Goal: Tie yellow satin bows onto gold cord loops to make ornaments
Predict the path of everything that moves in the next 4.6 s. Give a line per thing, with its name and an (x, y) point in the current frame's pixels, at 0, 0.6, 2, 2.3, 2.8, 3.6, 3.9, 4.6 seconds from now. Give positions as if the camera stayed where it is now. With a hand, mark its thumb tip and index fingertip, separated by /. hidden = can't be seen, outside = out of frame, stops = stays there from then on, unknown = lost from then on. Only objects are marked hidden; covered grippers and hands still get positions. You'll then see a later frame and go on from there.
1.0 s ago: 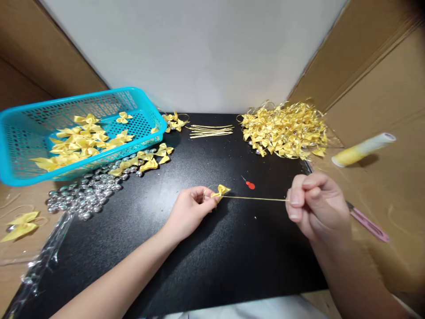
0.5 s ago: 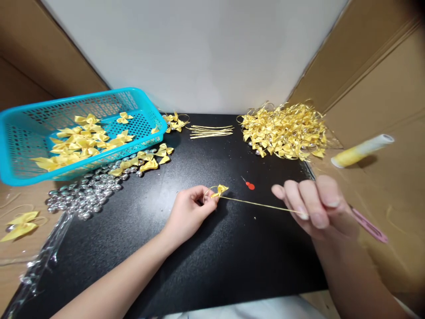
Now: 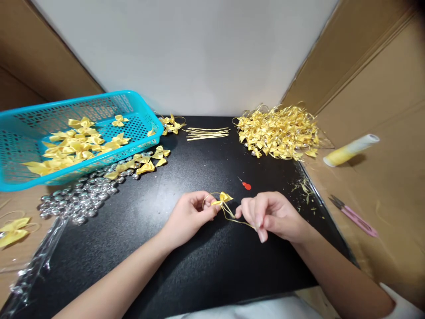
yellow satin bow with gold cord loop: (222, 199) (218, 189) (217, 169) stops
yellow thread with needle: (239, 222) (271, 206) (276, 199) (269, 182) (231, 158) hidden hidden (219, 188)
left hand: (223, 206)/(214, 213) (215, 196)/(208, 203) (211, 180)/(204, 178) (256, 207)/(260, 183) (202, 135)/(213, 135) (209, 154)/(213, 163) (211, 157)/(219, 164) (220, 169)/(227, 181)
right hand: (262, 224)/(259, 229) (340, 203)/(352, 209) (307, 188)/(320, 186) (266, 142)/(264, 139) (229, 154)/(227, 153) (216, 159)/(205, 160) (216, 158)/(205, 148) (216, 167)/(214, 168)

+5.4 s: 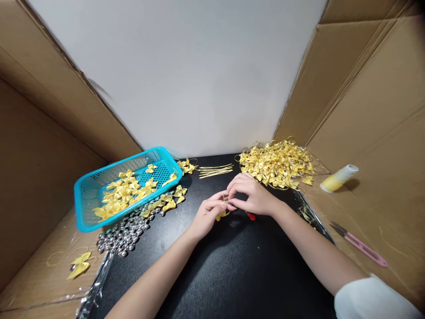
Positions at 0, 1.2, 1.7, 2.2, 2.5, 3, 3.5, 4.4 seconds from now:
yellow satin bow with gold cord loop: (222, 214) (222, 214) (222, 214) (235, 208) stops
yellow thread with needle: (226, 202) (239, 198) (235, 197) (238, 189) (247, 201) (231, 203) (233, 198) (235, 196)
left hand: (227, 205)/(235, 211) (218, 229)/(225, 220) (235, 200)/(235, 201) (231, 204)/(231, 201) (231, 204)/(231, 200) (231, 204)/(230, 201) (227, 205)/(227, 202) (228, 205)/(228, 208)
right hand: (230, 199)/(232, 203) (247, 195)/(246, 198) (239, 193)/(239, 195) (248, 183)/(248, 185) (261, 197)/(261, 199) (233, 205)/(233, 207) (234, 196)/(235, 199) (235, 195)/(236, 199)

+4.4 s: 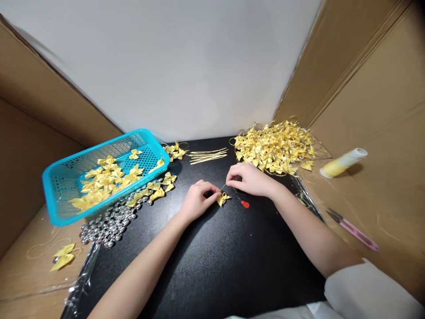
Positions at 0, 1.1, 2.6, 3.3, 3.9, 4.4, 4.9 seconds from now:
yellow thread with needle: (227, 184) (233, 179) (231, 179) (233, 194) (227, 194) (222, 194) (225, 189)
right hand: (228, 183)/(229, 187) (236, 174)/(236, 177) (235, 174)/(236, 178) (229, 185)/(227, 181) (225, 193)/(226, 198) (224, 193)/(226, 198) (227, 184)/(228, 189)

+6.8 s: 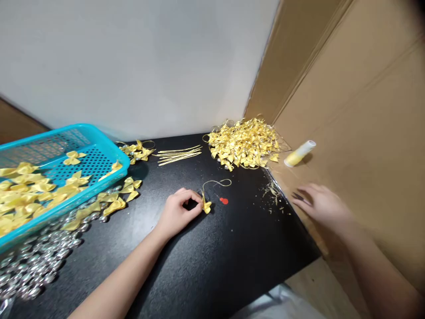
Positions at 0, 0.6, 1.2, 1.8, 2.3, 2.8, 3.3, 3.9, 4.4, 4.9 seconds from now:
yellow satin bow with gold cord loop: (207, 206) (210, 209) (209, 211) (209, 210) (209, 211) (210, 211) (210, 211) (211, 214) (213, 208) (212, 201)
yellow thread with needle: (218, 183) (218, 183) (218, 183) (218, 183) (218, 183) (214, 183) (208, 184) stops
pink thread snips: (300, 197) (301, 200) (227, 207) (224, 206) (223, 205) (293, 190) (294, 197) stops
left hand: (202, 203)/(202, 207) (206, 207)/(209, 210) (212, 214)/(214, 208) (212, 213)/(214, 208) (212, 213)/(214, 208) (190, 189)/(192, 183) (191, 200)/(193, 207) (208, 208)/(209, 223) (210, 210)/(208, 219) (206, 207)/(205, 216)
right hand: (293, 198)/(296, 194) (300, 201)/(296, 201) (227, 208)/(232, 210) (224, 207)/(229, 209) (224, 204)/(228, 207) (292, 191)/(297, 193) (215, 204)/(214, 200) (217, 208)/(210, 209) (215, 203)/(214, 206) (218, 198)/(216, 203)

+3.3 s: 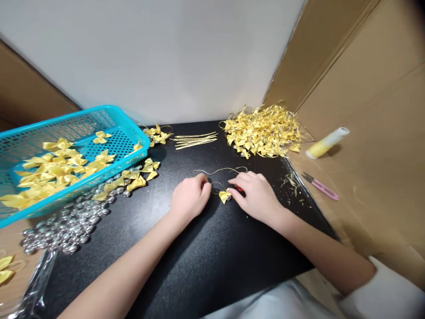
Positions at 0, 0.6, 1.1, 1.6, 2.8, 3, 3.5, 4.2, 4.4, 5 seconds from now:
yellow satin bow with gold cord loop: (225, 196) (227, 197) (229, 192) (228, 185) (227, 187) (226, 187) (228, 186) (229, 188) (231, 188) (236, 194)
pink thread snips: (321, 187) (321, 187) (321, 187) (321, 187) (321, 187) (321, 187) (321, 187) (321, 187) (321, 187) (269, 201)
left hand: (206, 184)/(208, 190) (226, 190)/(225, 205) (226, 194)/(223, 202) (222, 190)/(221, 199) (223, 188)/(220, 201) (223, 188)/(220, 201) (222, 192)/(224, 195) (223, 188)/(220, 201) (225, 191)/(225, 203) (236, 198)/(235, 207)
right hand: (230, 189)/(229, 186) (235, 190)/(228, 191) (232, 187)/(230, 190) (235, 182)/(233, 187) (238, 183)/(234, 188) (239, 184)/(233, 187) (236, 186)/(235, 189) (276, 169)/(272, 168) (315, 185)/(321, 181) (271, 202)/(264, 205)

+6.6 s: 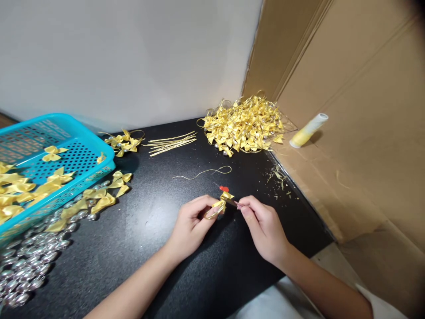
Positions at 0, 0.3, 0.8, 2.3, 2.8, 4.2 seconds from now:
pink thread snips: (241, 206) (245, 201) (237, 213) (237, 214) (237, 214) (307, 172)
right hand: (242, 206)/(238, 214) (249, 201)/(244, 209) (238, 214)/(234, 208) (239, 214)/(235, 205) (240, 214)/(235, 207) (303, 173)/(306, 171)

